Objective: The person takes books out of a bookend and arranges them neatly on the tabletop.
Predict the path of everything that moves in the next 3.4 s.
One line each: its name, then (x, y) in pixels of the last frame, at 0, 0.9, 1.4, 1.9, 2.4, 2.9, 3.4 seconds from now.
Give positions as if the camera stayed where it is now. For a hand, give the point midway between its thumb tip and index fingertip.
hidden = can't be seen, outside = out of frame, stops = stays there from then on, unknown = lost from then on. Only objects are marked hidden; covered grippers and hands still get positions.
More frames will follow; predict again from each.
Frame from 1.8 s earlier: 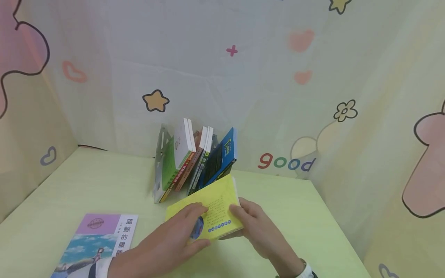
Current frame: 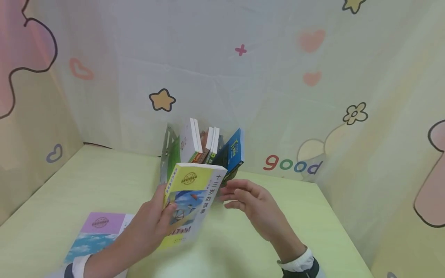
yellow book with Ferris wheel cover: (186, 205) (145, 213) (120, 216) (98, 216) (112, 233) (114, 244) (108, 248)
left hand: (186, 192) (142, 188) (114, 188) (97, 185) (120, 205) (125, 217) (122, 221)
right hand: (232, 182) (239, 160) stops

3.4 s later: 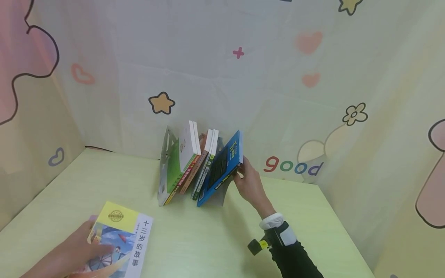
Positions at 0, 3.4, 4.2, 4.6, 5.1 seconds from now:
left hand: (122, 223) (118, 200) (168, 142) (174, 136) (172, 133)

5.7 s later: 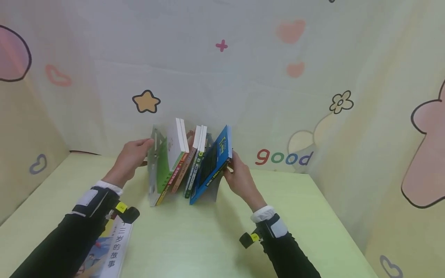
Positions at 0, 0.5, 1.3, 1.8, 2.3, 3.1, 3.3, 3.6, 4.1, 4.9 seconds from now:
black Sherlock Holmes book: (216, 175) (216, 175) (215, 178) (215, 180) (220, 192) (235, 217) (236, 223) (230, 227) (213, 226) (196, 220)
right hand: (226, 156) (226, 158) (225, 167) (228, 167) (236, 168) (259, 181) (262, 186) (257, 190) (241, 187) (225, 181)

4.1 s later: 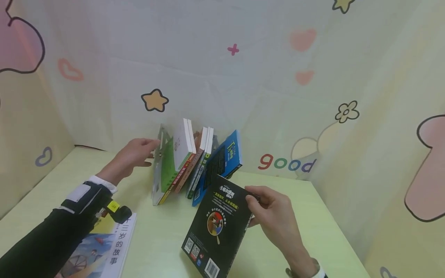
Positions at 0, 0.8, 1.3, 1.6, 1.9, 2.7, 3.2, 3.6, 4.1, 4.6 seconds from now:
black Sherlock Holmes book: (217, 228) (200, 221) (198, 217) (195, 215) (192, 215) (185, 221) (172, 225) (163, 223) (149, 225) (135, 226)
left hand: (165, 142) (192, 183) (211, 213) (210, 214) (203, 215) (188, 206) (171, 197) (162, 196) (145, 197) (128, 196)
right hand: (247, 191) (231, 184) (221, 186) (215, 186) (209, 186) (205, 184) (222, 187) (241, 178) (242, 164) (237, 157)

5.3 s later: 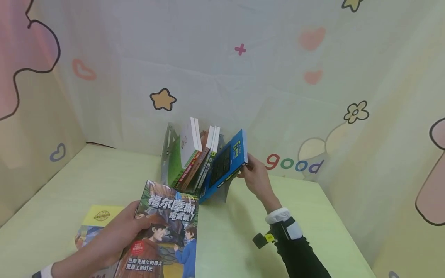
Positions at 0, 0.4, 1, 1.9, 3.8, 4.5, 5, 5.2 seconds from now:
black Sherlock Holmes book: (161, 236) (173, 247) (173, 250) (175, 252) (171, 253) stops
left hand: (163, 205) (175, 221) (168, 218) (175, 244) (166, 253) (177, 199) (188, 155) (197, 144)

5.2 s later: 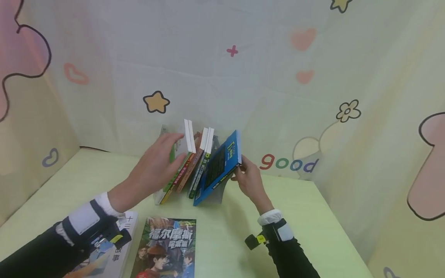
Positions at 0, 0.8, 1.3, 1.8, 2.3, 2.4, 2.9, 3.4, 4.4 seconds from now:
green and white book: (177, 158) (176, 160) (173, 161) (167, 160) (165, 160) (166, 160) (162, 162) (156, 164) (131, 163)
left hand: (191, 145) (197, 134) (191, 132) (187, 135) (183, 142) (181, 143) (170, 151) (157, 149) (118, 148)

